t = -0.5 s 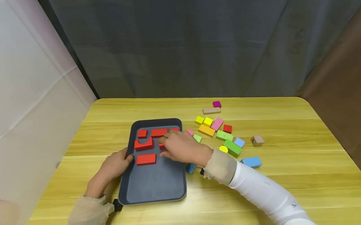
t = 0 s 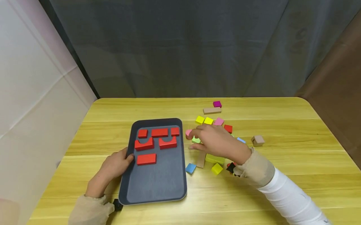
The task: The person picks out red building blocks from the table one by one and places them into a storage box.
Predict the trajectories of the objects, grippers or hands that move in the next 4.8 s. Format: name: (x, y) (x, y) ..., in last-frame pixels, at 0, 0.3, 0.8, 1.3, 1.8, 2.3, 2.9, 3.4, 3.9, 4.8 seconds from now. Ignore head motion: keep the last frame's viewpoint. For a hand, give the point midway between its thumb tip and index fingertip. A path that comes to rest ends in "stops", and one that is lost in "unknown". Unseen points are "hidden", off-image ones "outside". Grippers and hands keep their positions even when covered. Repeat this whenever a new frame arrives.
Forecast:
red cube block: (231, 166) (231, 166) (231, 166) (232, 167) (232, 168) (231, 168) (213, 159) (194, 152) (175, 153) (170, 156)
right hand: (182, 144) (196, 145) (217, 156) (221, 167) (224, 169) (223, 170) (206, 162) (186, 155) (166, 154) (162, 158)

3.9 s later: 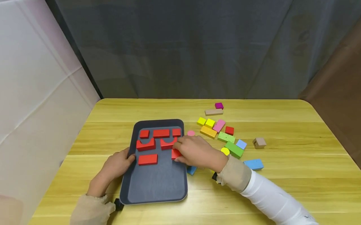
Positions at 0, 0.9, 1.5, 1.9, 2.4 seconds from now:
right hand: (168, 155) (164, 159) (163, 158) (163, 156) (189, 131)

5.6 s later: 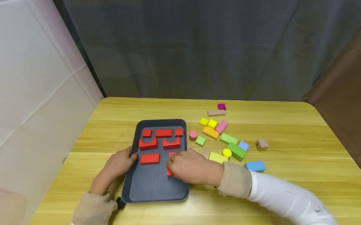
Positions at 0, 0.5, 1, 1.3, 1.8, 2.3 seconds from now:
red cube block: (170, 171) (161, 177) (157, 181) (155, 180) (154, 180) (157, 178)
right hand: (167, 168) (158, 173) (154, 176) (151, 176) (151, 178) (158, 173)

